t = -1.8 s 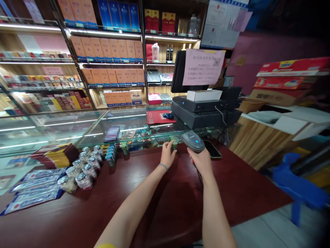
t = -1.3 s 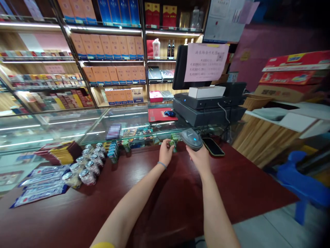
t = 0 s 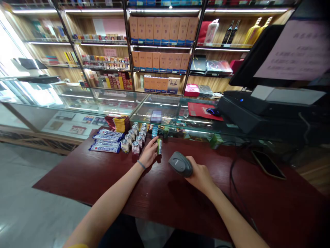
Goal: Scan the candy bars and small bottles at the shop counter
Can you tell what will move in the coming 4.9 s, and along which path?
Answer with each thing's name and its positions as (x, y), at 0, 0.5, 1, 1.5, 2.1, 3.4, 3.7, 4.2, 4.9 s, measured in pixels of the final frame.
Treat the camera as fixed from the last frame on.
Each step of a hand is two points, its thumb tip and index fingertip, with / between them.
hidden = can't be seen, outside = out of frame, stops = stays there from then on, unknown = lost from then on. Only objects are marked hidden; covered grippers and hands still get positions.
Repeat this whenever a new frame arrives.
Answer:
gray barcode scanner: (180, 164) (190, 156) (192, 156) (193, 155) (218, 144) (224, 145) (192, 154) (178, 166) (186, 158)
small green candy tin: (160, 147) (167, 141) (166, 135) stops
small green candy tin: hidden hidden hidden hidden hidden (180, 147) (160, 147) (160, 145) (164, 145)
left hand: (159, 143)/(158, 137) (168, 141)/(166, 136) (166, 137)/(165, 130) (165, 137)/(162, 129) (187, 143)/(189, 133) (182, 145)/(179, 139) (161, 144)/(161, 138) (159, 143)/(158, 137) (165, 146)/(165, 140)
right hand: (186, 171)/(184, 161) (191, 163)/(193, 156) (194, 162)/(196, 155) (195, 162)/(197, 155) (215, 152)/(220, 147) (216, 152)/(220, 145) (193, 161)/(195, 154) (185, 174)/(182, 166) (189, 165)/(190, 157)

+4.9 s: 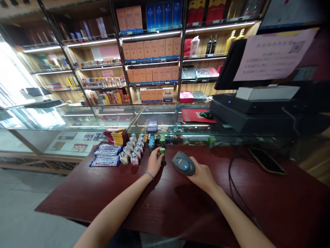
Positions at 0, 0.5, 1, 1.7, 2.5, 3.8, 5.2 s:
gray barcode scanner: (183, 164) (185, 162) (186, 163) (190, 160) (239, 145) (189, 158) (187, 160)
small green candy tin: (162, 153) (162, 146) (163, 146) stops
small green candy tin: hidden hidden hidden hidden (212, 141) (158, 156) (169, 149)
left hand: (163, 154)/(162, 148) (163, 148)/(161, 142) (163, 148)/(161, 140) (165, 148)/(158, 137) (213, 146)/(212, 137) (156, 153)/(156, 146) (162, 150)/(162, 146)
right hand: (187, 170)/(186, 162) (188, 169)/(189, 161) (190, 169)/(189, 162) (192, 166)/(192, 159) (236, 153)/(240, 147) (191, 163)/(190, 154) (189, 167)/(190, 160)

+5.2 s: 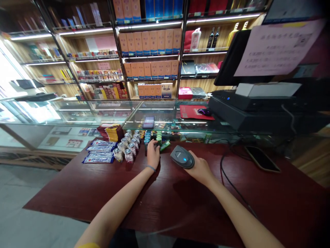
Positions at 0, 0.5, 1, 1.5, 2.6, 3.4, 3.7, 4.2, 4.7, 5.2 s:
gray barcode scanner: (182, 157) (192, 149) (194, 148) (193, 150) (206, 144) (241, 140) (242, 140) (232, 140) (192, 150) (173, 171)
small green candy tin: (165, 145) (172, 148) (164, 147) (156, 146) (160, 144) stops
small green candy tin: hidden hidden hidden hidden hidden (206, 138) (206, 137) (192, 141) (150, 154) (149, 153)
left hand: (158, 146)/(158, 143) (171, 149)/(174, 142) (172, 152)/(176, 148) (158, 148)/(156, 143) (166, 148)/(162, 140) (211, 139)/(204, 135) (211, 138)/(204, 135) (195, 142)/(188, 138) (150, 149)/(151, 149) (148, 148)/(150, 149)
right hand: (184, 164)/(185, 158) (192, 157)/(193, 149) (194, 156)/(195, 148) (193, 157)/(193, 150) (203, 151)/(205, 142) (237, 147)/(239, 141) (237, 147)/(239, 141) (226, 146)/(228, 148) (187, 159)/(189, 152) (180, 178)/(174, 162)

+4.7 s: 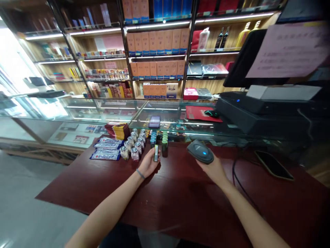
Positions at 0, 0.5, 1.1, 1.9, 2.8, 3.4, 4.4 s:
gray barcode scanner: (200, 152) (180, 171) (187, 161) (193, 156) (194, 157) (207, 149) (205, 152)
small green candy tin: (156, 154) (156, 152) (156, 152) (165, 149) stops
left hand: (156, 148)/(157, 149) (154, 148)/(156, 148) (155, 147)/(155, 146) (165, 151)/(164, 145) (164, 150)/(161, 142) (179, 175)/(179, 175) (164, 152)/(166, 146)
right hand: (195, 160)/(197, 153) (186, 179)/(181, 163) (189, 169)/(190, 158) (193, 164)/(196, 154) (194, 163)/(196, 157) (205, 157)/(207, 150) (203, 159)/(204, 156)

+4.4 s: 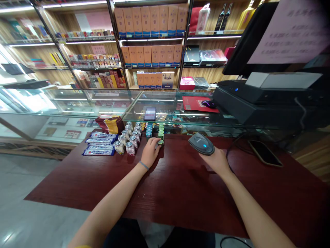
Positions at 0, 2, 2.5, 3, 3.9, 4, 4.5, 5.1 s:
gray barcode scanner: (201, 144) hidden hidden (240, 135) (205, 144) (204, 145) (203, 145) (186, 160)
small green candy tin: (161, 136) (161, 136) (161, 136) (161, 136) (161, 136) (162, 136) (161, 141) (162, 145)
small green candy tin: (160, 142) (207, 131) (203, 130) (202, 132) hidden hidden hidden hidden
left hand: (160, 146)/(162, 139) (208, 133)/(205, 129) (205, 132)/(204, 129) (204, 135)/(202, 130) (161, 141)/(161, 132) (162, 142)/(162, 132) (163, 143)/(163, 139) (161, 139)/(162, 133)

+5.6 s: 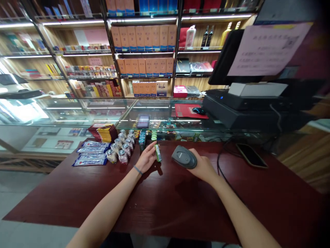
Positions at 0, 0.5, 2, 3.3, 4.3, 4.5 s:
gray barcode scanner: (184, 157) (215, 140) (223, 139) (190, 153) (179, 163) (183, 158)
small green candy tin: (154, 139) (154, 139) (154, 139) (156, 145) (157, 148) (159, 148)
small green candy tin: (158, 153) (187, 145) (200, 138) hidden hidden hidden
left hand: (156, 148)/(156, 142) (188, 144)/(185, 139) (189, 142)/(185, 135) (155, 146)/(156, 144) (155, 143)/(157, 139) (157, 144)/(157, 140)
right hand: (187, 164)/(187, 155) (211, 147)/(216, 142) (216, 146)/(220, 142) (187, 160)/(189, 153) (186, 170)/(182, 161) (188, 165)/(187, 156)

